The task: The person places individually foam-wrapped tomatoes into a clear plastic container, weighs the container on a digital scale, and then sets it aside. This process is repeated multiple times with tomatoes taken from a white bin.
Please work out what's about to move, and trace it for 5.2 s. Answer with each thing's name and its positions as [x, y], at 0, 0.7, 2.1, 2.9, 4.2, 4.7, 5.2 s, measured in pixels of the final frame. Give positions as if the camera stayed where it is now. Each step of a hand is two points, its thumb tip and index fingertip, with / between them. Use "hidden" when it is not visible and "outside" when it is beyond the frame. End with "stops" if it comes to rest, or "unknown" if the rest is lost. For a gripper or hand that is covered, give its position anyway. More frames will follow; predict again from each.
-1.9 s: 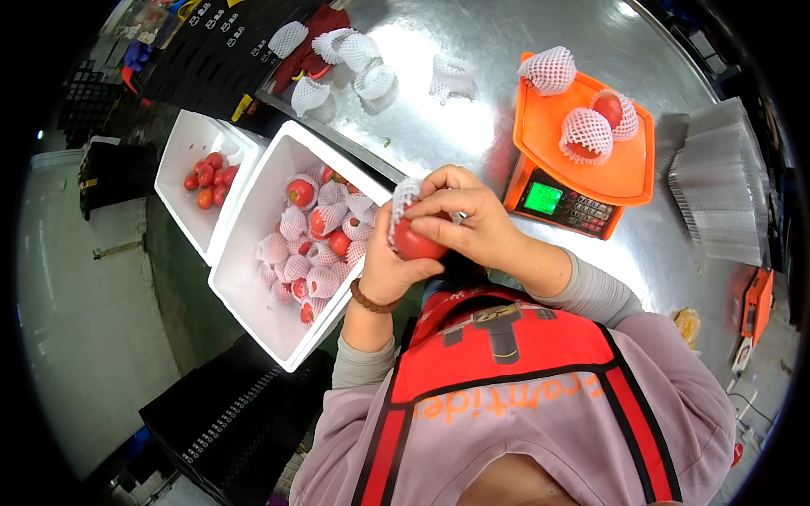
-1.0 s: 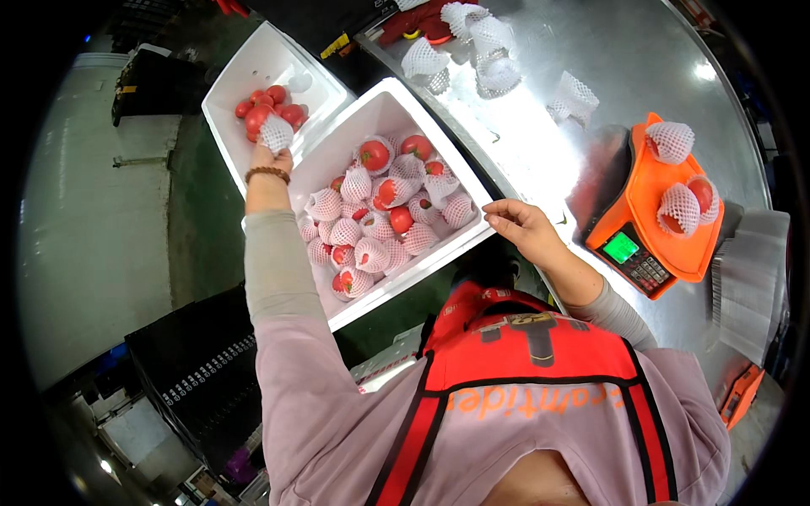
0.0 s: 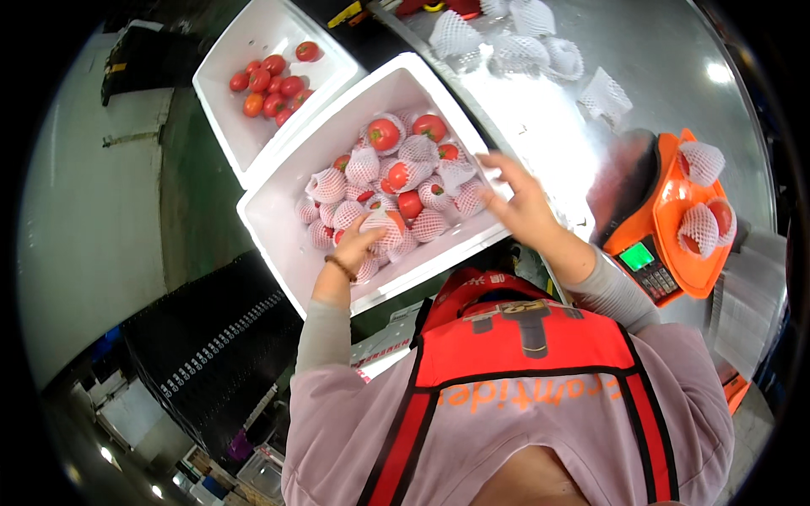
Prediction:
red tomato: [385, 229] [512, 220] [547, 217] [563, 229] [440, 181] [267, 93] [283, 96]
white foam net: [383, 229] [533, 219] [506, 218] [576, 202] [486, 158] [515, 42] [514, 55]
left hand: [384, 233]/[379, 216] [507, 227]/[503, 189] [479, 199]/[489, 191] [558, 242]/[543, 192] [394, 159]/[444, 150] [250, 109]/[266, 100] [368, 229]/[335, 212]
right hand: [479, 190]/[478, 157] [550, 208]/[551, 199] [578, 242]/[562, 187] [576, 273]/[596, 199] [496, 123]/[487, 119] [518, 19]/[521, 17] [492, 69]/[502, 39]

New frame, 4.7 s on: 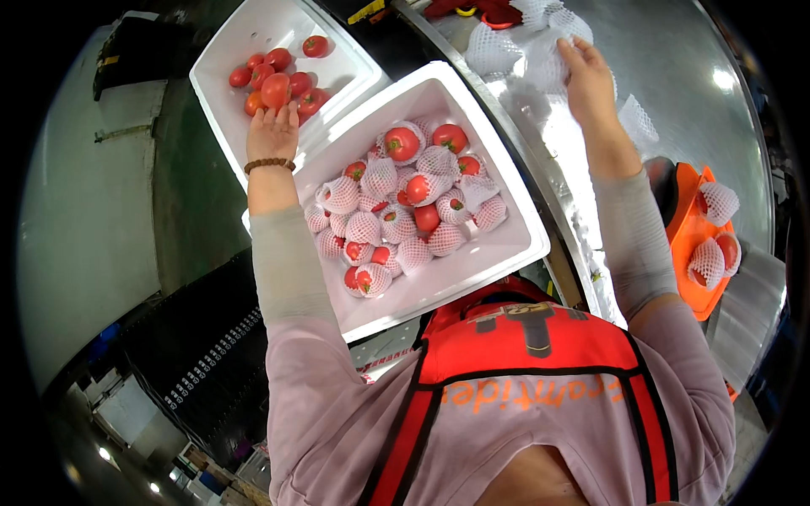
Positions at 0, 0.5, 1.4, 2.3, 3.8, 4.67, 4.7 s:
red tomato: [276, 91] [293, 94] stops
foam-wrapped tomato: [363, 228] [364, 224] [535, 276] [619, 300] [717, 292] stops
left hand: [257, 109]/[274, 99] [381, 238]/[345, 218] [464, 257]/[513, 229] [604, 278]/[586, 242] [498, 233]/[490, 215] [384, 284]/[364, 260] [384, 282]/[364, 259]
right hand: [561, 38]/[561, 34] [534, 91]/[549, 61] [571, 204]/[557, 209] [624, 289]/[630, 272] [709, 301]/[729, 292] [577, 254]/[573, 239] [575, 252]/[571, 237]

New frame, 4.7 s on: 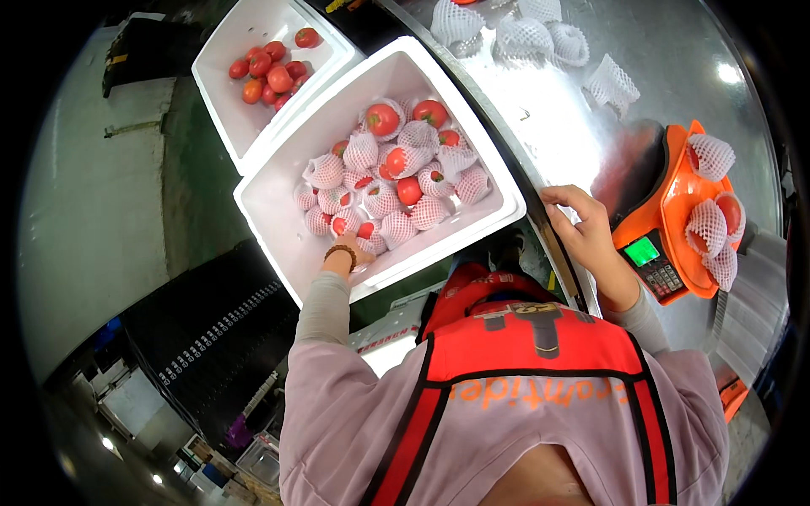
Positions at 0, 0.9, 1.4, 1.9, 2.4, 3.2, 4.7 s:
foam-wrapped tomato: [357, 253] [536, 219] [612, 246] [595, 260] [621, 256] [689, 200] [700, 194]
left hand: [371, 259]/[354, 237] [533, 220]/[506, 163] [612, 269]/[592, 192] [588, 282]/[584, 218] [587, 254]/[592, 236] [666, 215]/[701, 186] [368, 193]/[356, 184]
right hand: [553, 211]/[547, 194] [551, 258]/[559, 233] [633, 253]/[634, 223] [640, 247]/[634, 233] [635, 268]/[621, 209] [690, 289]/[703, 277] [557, 211]/[556, 203]

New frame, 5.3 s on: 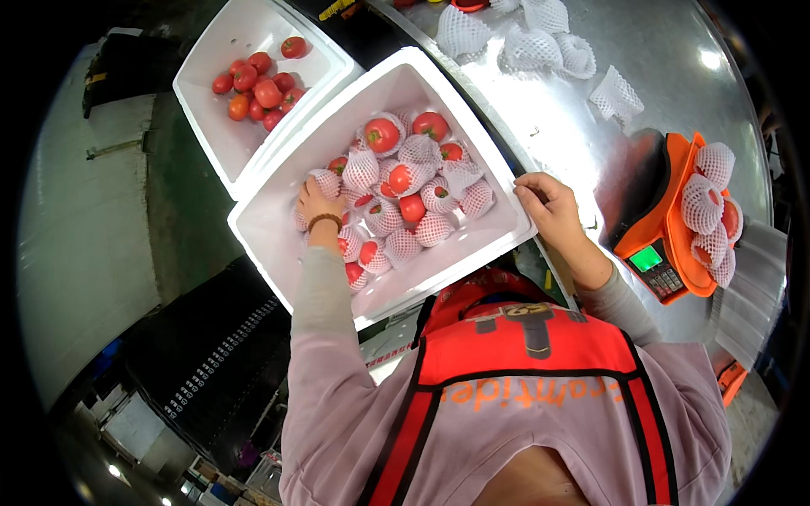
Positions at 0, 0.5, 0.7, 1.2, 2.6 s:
foam-wrapped tomato: [323, 186] [395, 197] [509, 217] [626, 272] [673, 303]
left hand: [340, 196]/[311, 180] [358, 198]/[377, 171] [452, 210]/[459, 174] [537, 215]/[585, 190] [594, 227]/[591, 222]
right hand: [520, 192]/[517, 184] [494, 208]/[488, 193] [502, 220]/[499, 195] [615, 241]/[604, 244] [650, 246]/[625, 223]

